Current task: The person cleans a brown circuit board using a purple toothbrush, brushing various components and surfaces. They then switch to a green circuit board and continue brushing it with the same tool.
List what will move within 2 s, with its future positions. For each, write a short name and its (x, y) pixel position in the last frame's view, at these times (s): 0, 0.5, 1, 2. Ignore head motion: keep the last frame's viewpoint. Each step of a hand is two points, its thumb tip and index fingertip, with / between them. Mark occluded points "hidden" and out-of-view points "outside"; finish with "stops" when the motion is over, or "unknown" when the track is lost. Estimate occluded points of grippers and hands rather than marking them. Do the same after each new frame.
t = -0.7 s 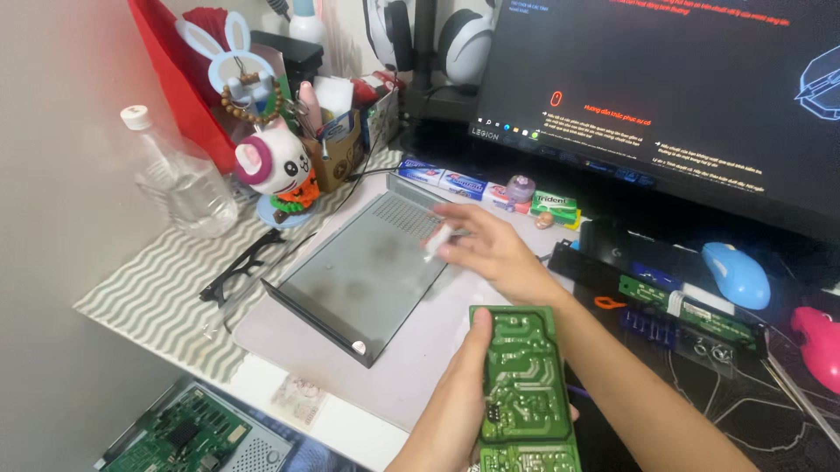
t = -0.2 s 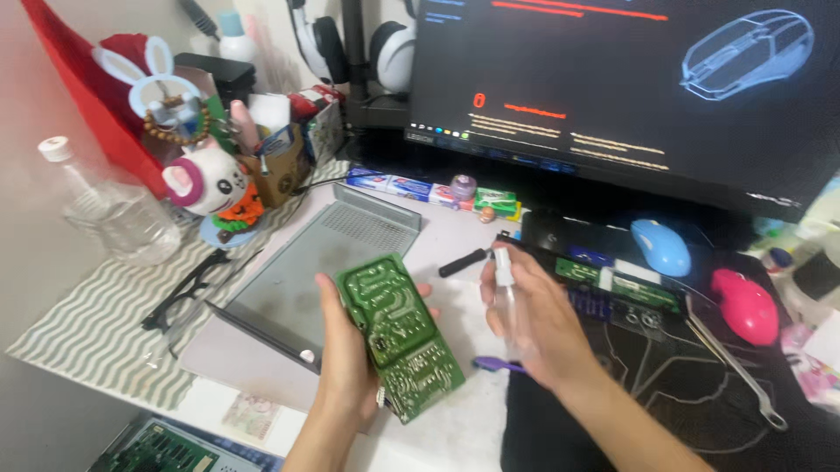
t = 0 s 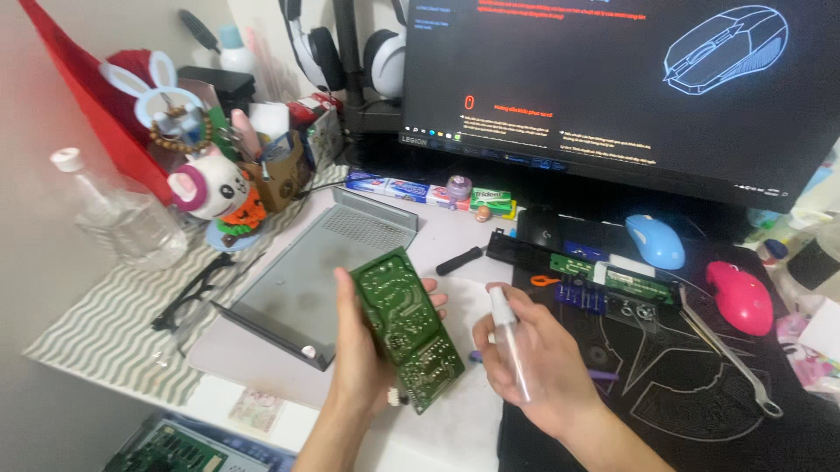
green circuit board: (406, 329) (416, 344) (393, 328) (398, 323)
small clear spray bottle: (513, 345) (495, 386) (464, 390) (479, 374)
left hand: (338, 271)/(426, 281) (359, 282)/(426, 268) (325, 279)/(392, 252) (327, 267)/(386, 279)
right hand: (507, 300)/(488, 291) (470, 334)/(471, 272) (447, 399)/(438, 352) (421, 402)/(462, 322)

